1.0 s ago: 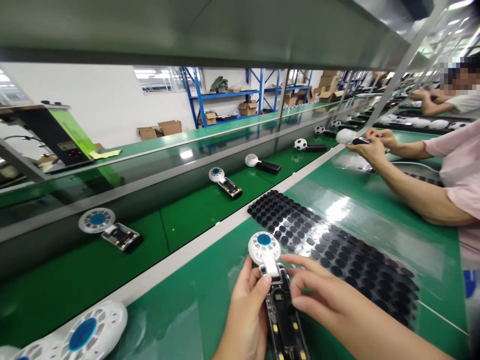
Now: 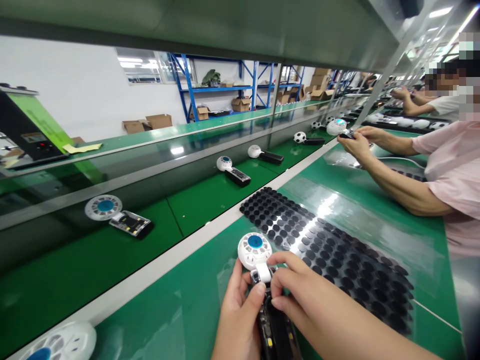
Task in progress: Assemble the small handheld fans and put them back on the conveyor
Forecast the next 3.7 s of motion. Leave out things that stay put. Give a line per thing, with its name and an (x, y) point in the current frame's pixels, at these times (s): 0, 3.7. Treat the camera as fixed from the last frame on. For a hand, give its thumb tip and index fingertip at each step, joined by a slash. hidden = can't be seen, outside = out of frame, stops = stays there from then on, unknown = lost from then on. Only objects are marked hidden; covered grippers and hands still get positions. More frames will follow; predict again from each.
white and black handheld fan: (265, 287) (129, 227)
white and black handheld fan: (119, 217) (252, 291)
left hand: (262, 277)/(242, 256) (240, 273)/(239, 261)
right hand: (279, 293)/(273, 305) (286, 312)/(279, 305)

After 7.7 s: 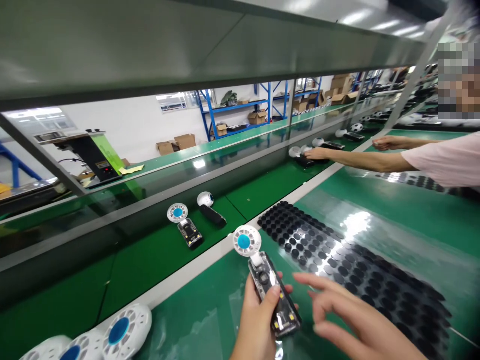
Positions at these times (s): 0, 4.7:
white and black handheld fan: (263, 275) (205, 208)
left hand: (278, 280)/(263, 266) (257, 270)/(265, 269)
right hand: (312, 319)/(319, 336) (296, 308)/(302, 321)

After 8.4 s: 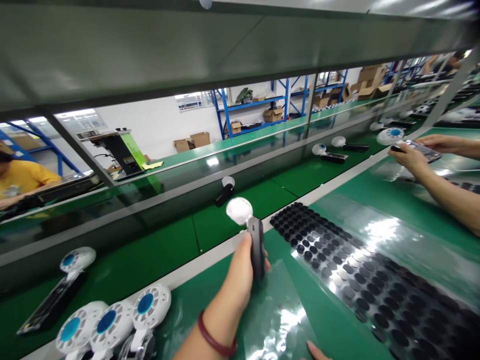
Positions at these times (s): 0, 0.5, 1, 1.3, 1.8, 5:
white and black handheld fan: (251, 232) (271, 270) (277, 267) (277, 263) (275, 259) (257, 209)
white and black handheld fan: (61, 285) (61, 285) (61, 285) (61, 285) (61, 285) (193, 222)
left hand: (246, 232)/(259, 242) (288, 267)/(276, 259) (270, 261)/(269, 253) (270, 264)/(268, 254) (270, 266)/(267, 255) (199, 219)/(198, 222)

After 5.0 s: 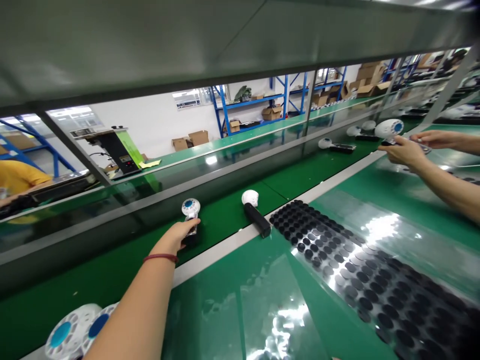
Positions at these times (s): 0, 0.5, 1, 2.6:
white and black handheld fan: (191, 221) (271, 268) (274, 272) (276, 268)
left hand: (197, 218)/(197, 221) (274, 269)/(271, 266) (263, 270)/(264, 263) (266, 276)/(266, 269)

